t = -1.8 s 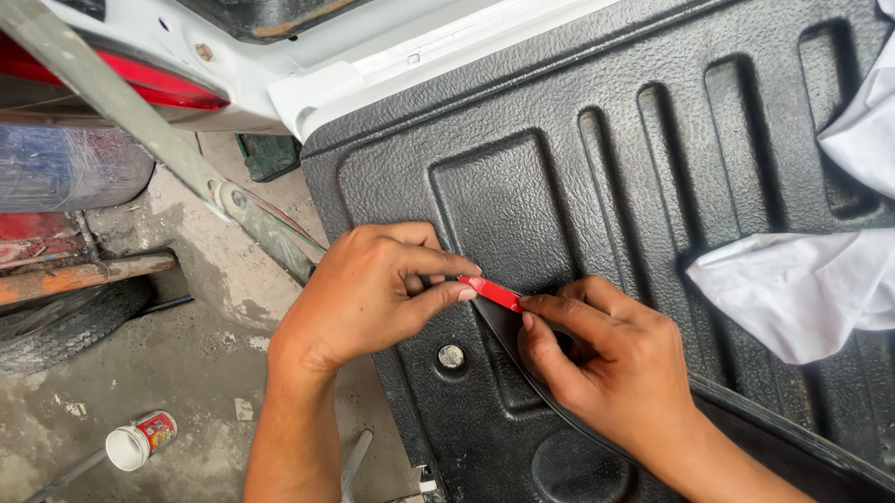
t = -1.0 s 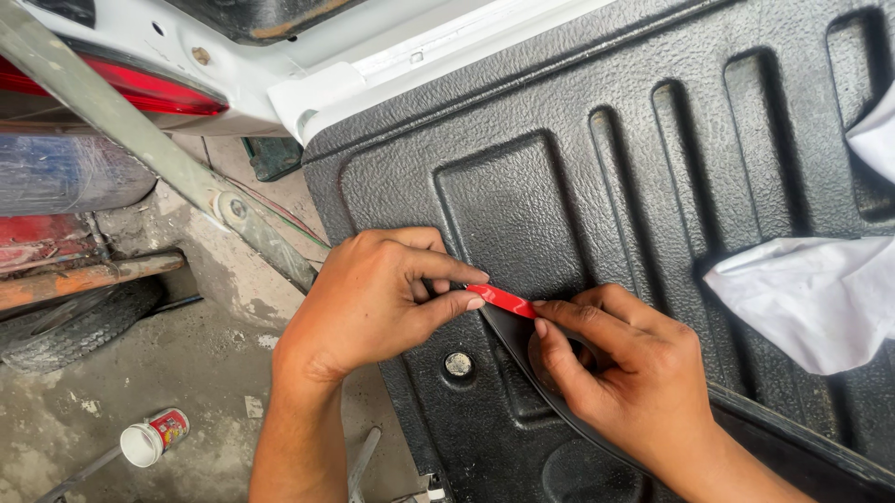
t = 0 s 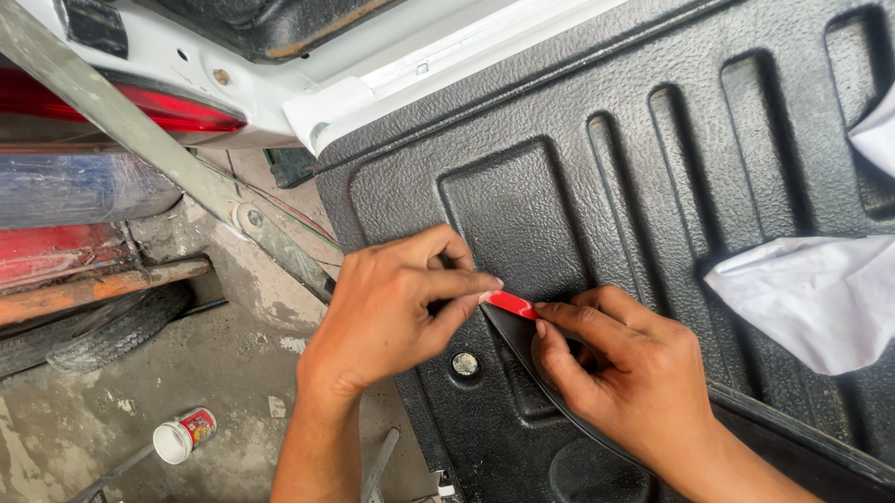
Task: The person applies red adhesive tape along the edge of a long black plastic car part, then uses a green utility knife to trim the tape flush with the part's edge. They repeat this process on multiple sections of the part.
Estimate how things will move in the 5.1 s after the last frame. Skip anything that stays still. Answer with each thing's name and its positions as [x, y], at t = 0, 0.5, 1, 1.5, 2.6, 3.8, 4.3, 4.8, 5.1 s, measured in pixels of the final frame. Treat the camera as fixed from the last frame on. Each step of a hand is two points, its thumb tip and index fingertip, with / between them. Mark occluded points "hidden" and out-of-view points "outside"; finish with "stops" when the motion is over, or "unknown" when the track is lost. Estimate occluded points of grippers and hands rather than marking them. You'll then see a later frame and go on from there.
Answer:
long black plastic window visor: [766, 444] [740, 476] [535, 394] [534, 408] [529, 414] [533, 418] [539, 409] [819, 498] outside
small roll of red adhesive tape: [585, 351] [551, 374] [619, 413] hidden [616, 430] [619, 439] [612, 422] hidden hidden
left hand: [481, 299]/[493, 282] [458, 324]/[459, 297] [453, 318]/[456, 292] [453, 320]/[456, 295] [444, 318]/[465, 300] [446, 324]/[469, 302] [456, 340]/[473, 302] [586, 457]/[537, 319] [563, 425]/[502, 297]
right hand: [538, 326]/[539, 306] [501, 354]/[499, 322] [605, 426]/[562, 369] [601, 459]/[578, 409] [604, 450]/[568, 405] [600, 475]/[569, 416] [600, 447]/[567, 385] [591, 405]/[557, 331] [584, 387]/[560, 328]

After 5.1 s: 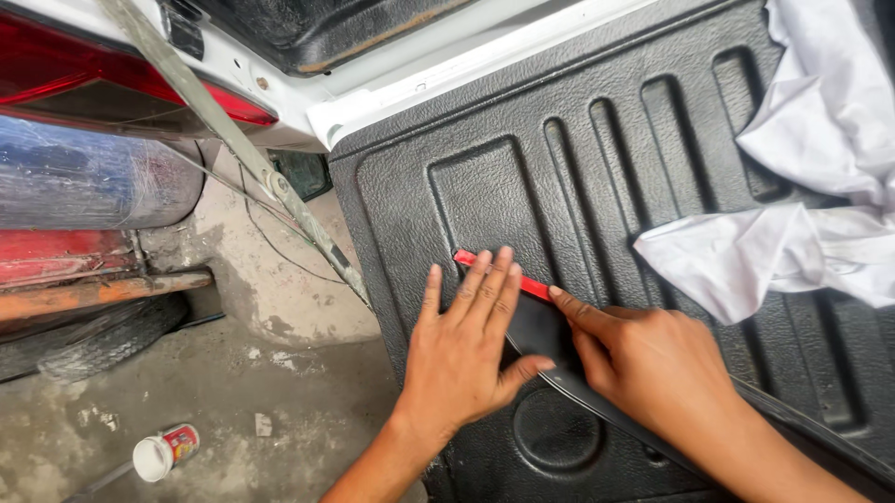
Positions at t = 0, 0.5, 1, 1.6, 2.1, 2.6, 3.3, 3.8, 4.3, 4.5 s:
long black plastic window visor: [762, 430] [789, 445] [804, 451] [611, 393] [625, 415] [656, 439] [649, 436] [649, 433] [646, 432] [643, 436]
small roll of red adhesive tape: hidden hidden hidden [673, 392] [720, 442] [779, 492] [748, 475] [746, 468] [742, 469] [737, 477]
left hand: [555, 362]/[510, 265] [450, 282]/[382, 225] [560, 332]/[542, 262] [557, 338]/[532, 273] [557, 348]/[529, 284] [556, 348]/[529, 285] [553, 353]/[556, 310] [549, 354]/[550, 312] stops
right hand: [573, 335]/[555, 291] [578, 331]/[551, 284] [576, 334]/[555, 287] [675, 418]/[635, 353] [726, 467]/[675, 403] [761, 501]/[724, 447] [734, 478]/[701, 422] [728, 475]/[704, 419] [720, 477]/[698, 423] [722, 491]/[690, 430]

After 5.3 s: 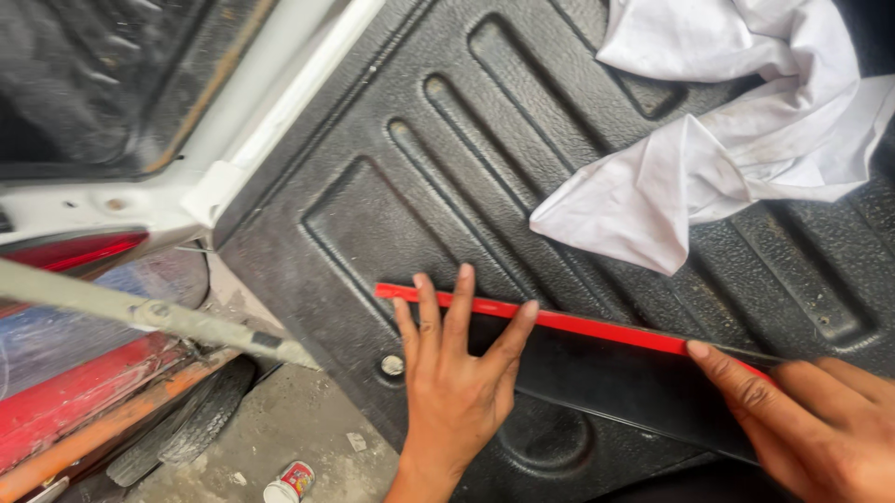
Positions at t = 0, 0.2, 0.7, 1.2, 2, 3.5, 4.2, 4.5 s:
long black plastic window visor: [657, 391] [668, 392] outside outside outside outside outside outside
small roll of red adhesive tape: [766, 380] [756, 375] [722, 358] [797, 366] [812, 384] [688, 290] [708, 318] [710, 320]
left hand: [517, 347]/[532, 302] [519, 339]/[529, 293] [517, 331]/[527, 287] [517, 328]/[528, 285] [523, 329]/[531, 284] [533, 331]/[541, 274] [595, 349]/[560, 273] [636, 361]/[607, 294]
right hand: [730, 393]/[697, 342] [717, 382]/[692, 334] [727, 378]/[713, 342] [762, 373]/[770, 308] [796, 382]/[789, 316] [738, 294]/[719, 264] [747, 322]/[738, 292] [755, 323]/[750, 293]

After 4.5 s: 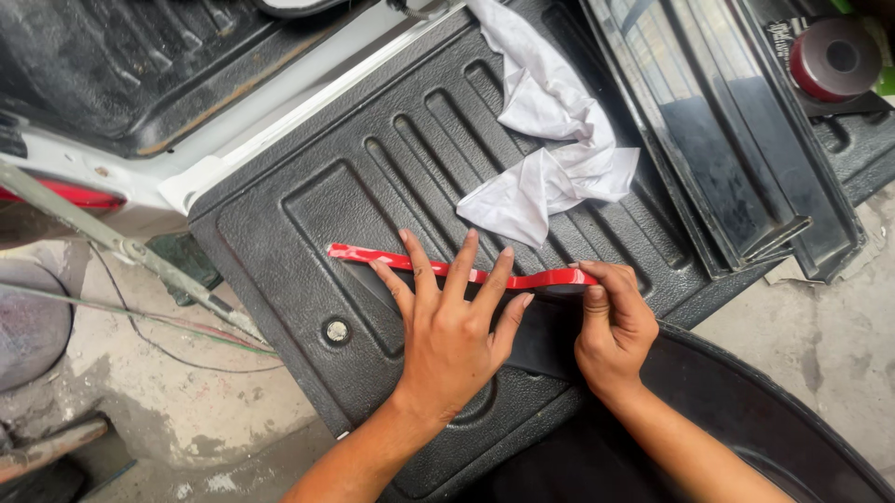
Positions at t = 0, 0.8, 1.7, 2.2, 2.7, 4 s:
long black plastic window visor: [692, 380] [703, 389] [693, 364] [694, 356] [706, 361] outside
small roll of red adhesive tape: [565, 282] [572, 272] [547, 266] [548, 265] [548, 267] [690, 385]
left hand: [523, 302]/[505, 257] [512, 285]/[507, 258] [466, 291]/[457, 266] [459, 289]/[454, 277] [458, 287]/[455, 271] [591, 411]/[547, 391]
right hand: [588, 280]/[584, 263] [601, 276]/[593, 257] [574, 258]/[563, 244] [576, 259]/[565, 245] [574, 265]/[570, 246] [683, 376]/[693, 350]

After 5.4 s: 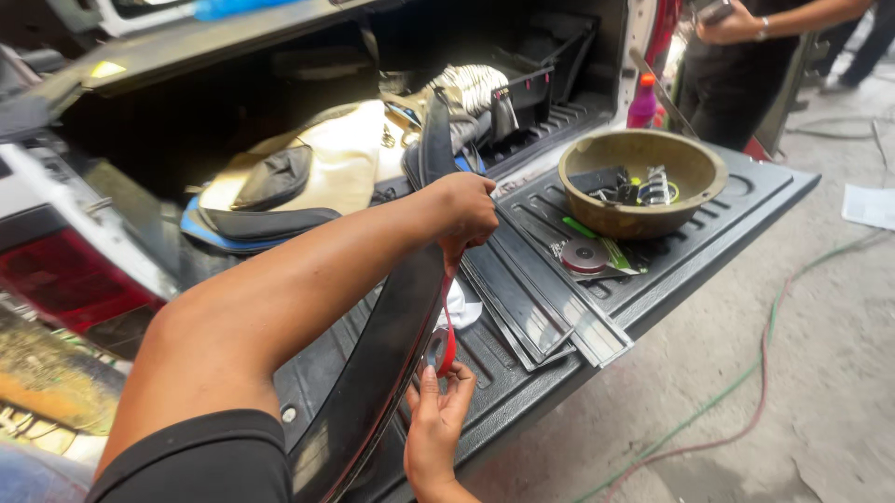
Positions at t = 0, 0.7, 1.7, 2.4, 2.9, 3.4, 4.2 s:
long black plastic window visor: [366, 384] [368, 402] [346, 389] [355, 401] [344, 405] [306, 424] [295, 445]
small roll of red adhesive tape: [439, 349] [442, 383] [449, 370] stops
left hand: [444, 292]/[453, 254] [468, 313]/[490, 296] [479, 303]/[469, 282] [472, 317]/[465, 308] [477, 312]/[470, 302] [481, 297]/[476, 289] [477, 316]/[471, 300]
right hand: [433, 358]/[444, 346] [439, 401]/[448, 397] [627, 262]/[633, 259] [604, 276]/[602, 268] [575, 230]/[566, 222] [539, 228]/[539, 220] [532, 210]/[540, 208]

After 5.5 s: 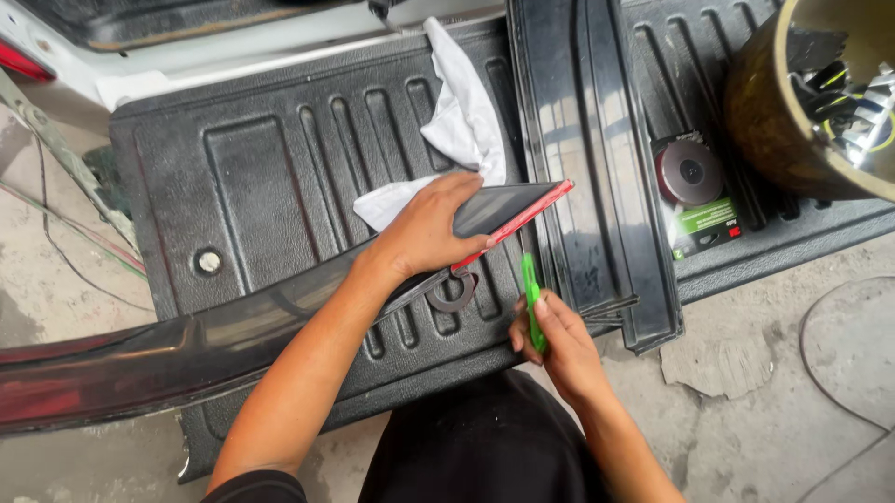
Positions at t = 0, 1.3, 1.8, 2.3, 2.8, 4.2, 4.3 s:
long black plastic window visor: [217, 347] [260, 332] [258, 331] [263, 329] [259, 336] stops
green utility knife: [533, 296] [520, 287] stops
left hand: [487, 242]/[479, 179] [490, 262]/[481, 196] stops
right hand: [539, 301]/[516, 308] [519, 295]/[522, 271] [521, 297]/[523, 271] [522, 298]/[522, 265] stops

